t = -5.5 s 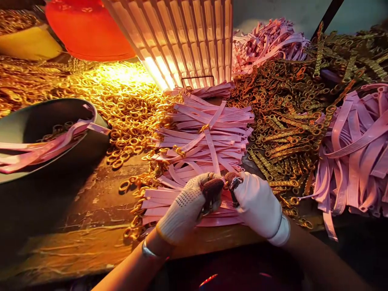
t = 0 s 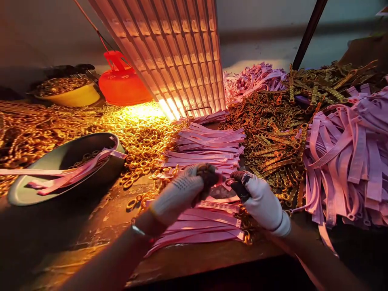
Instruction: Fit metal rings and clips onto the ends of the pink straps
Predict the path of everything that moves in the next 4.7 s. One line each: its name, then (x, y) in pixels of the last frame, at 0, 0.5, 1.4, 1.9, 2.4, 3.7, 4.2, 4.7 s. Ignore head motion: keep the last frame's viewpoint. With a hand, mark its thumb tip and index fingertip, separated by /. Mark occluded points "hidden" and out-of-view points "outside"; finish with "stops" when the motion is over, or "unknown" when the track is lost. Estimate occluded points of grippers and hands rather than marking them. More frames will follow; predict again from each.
pink strap with gold clasp: hidden (199, 174) (205, 176) (188, 201) stops
textured gold metal link: (235, 179) (222, 190) (226, 193) (252, 189) hidden hidden hidden hidden
left hand: (220, 176)/(217, 179) (214, 187)/(210, 193) (219, 197)/(220, 205) unknown
right hand: (236, 186)/(229, 180) (234, 199)/(226, 197) (233, 199)/(232, 199) (254, 195)/(251, 191) (255, 175)/(258, 174) (253, 171)/(255, 179) (251, 174)/(253, 177) (252, 173)/(246, 168)

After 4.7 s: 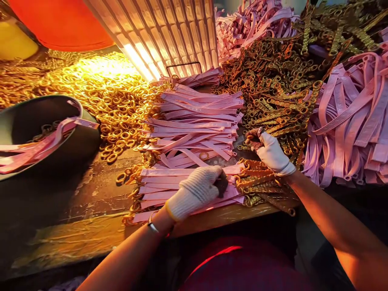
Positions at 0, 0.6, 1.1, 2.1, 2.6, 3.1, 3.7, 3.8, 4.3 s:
pink strap with gold clasp: hidden hidden (218, 148) (188, 148) (192, 151) (196, 173) (207, 171) (207, 171) hidden
textured gold metal link: (253, 137) (223, 167) (238, 146) (222, 164) (227, 173) (246, 168) hidden hidden hidden
left hand: (225, 180)/(221, 185) (217, 165)/(215, 174) (221, 130)/(220, 136) (217, 169)/(215, 179) (220, 175)/(222, 186) unknown
right hand: (251, 142)/(245, 137) (227, 176)/(224, 172) (237, 155)/(235, 157) (233, 173)/(229, 172) (241, 181)/(232, 182) (255, 181)/(248, 182) (255, 145)/(249, 140) (256, 145)/(250, 140) (221, 153)/(221, 156)

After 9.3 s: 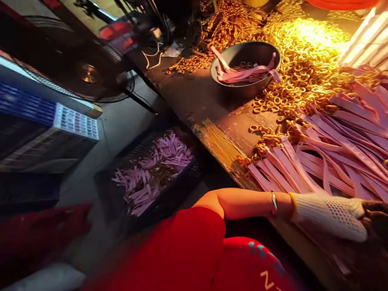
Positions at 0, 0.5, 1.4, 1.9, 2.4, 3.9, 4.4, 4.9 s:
bunch of gold metal rings: hidden hidden (372, 228) outside hidden hidden hidden hidden

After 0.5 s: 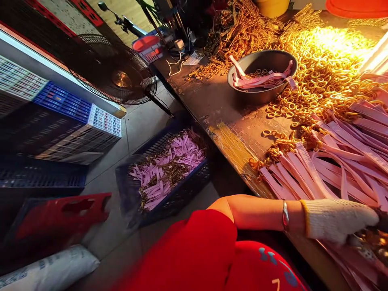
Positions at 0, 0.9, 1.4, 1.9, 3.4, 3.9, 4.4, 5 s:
textured gold metal link: hidden outside outside outside hidden hidden hidden (383, 241)

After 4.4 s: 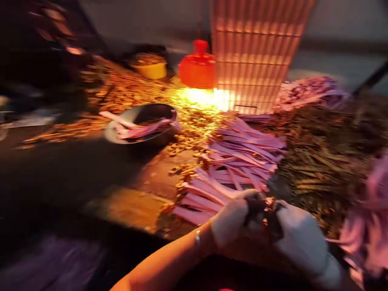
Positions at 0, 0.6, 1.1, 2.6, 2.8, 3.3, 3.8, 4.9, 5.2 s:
bunch of gold metal rings: hidden hidden (246, 149) hidden hidden hidden hidden hidden (236, 199)
pink strap with gold clasp: hidden hidden hidden hidden hidden hidden (238, 166) (241, 196) (251, 213)
textured gold metal link: hidden (268, 202) (267, 201) (261, 204) (261, 206) (270, 191) (257, 192) (280, 214) hidden
left hand: (274, 208)/(267, 209) (259, 154)/(262, 151) (257, 141)/(261, 141) (259, 167)/(263, 166) (262, 160)/(262, 163) (261, 166)/(255, 163) (255, 196)/(254, 201) (213, 181)/(217, 173) (250, 178)/(255, 189)

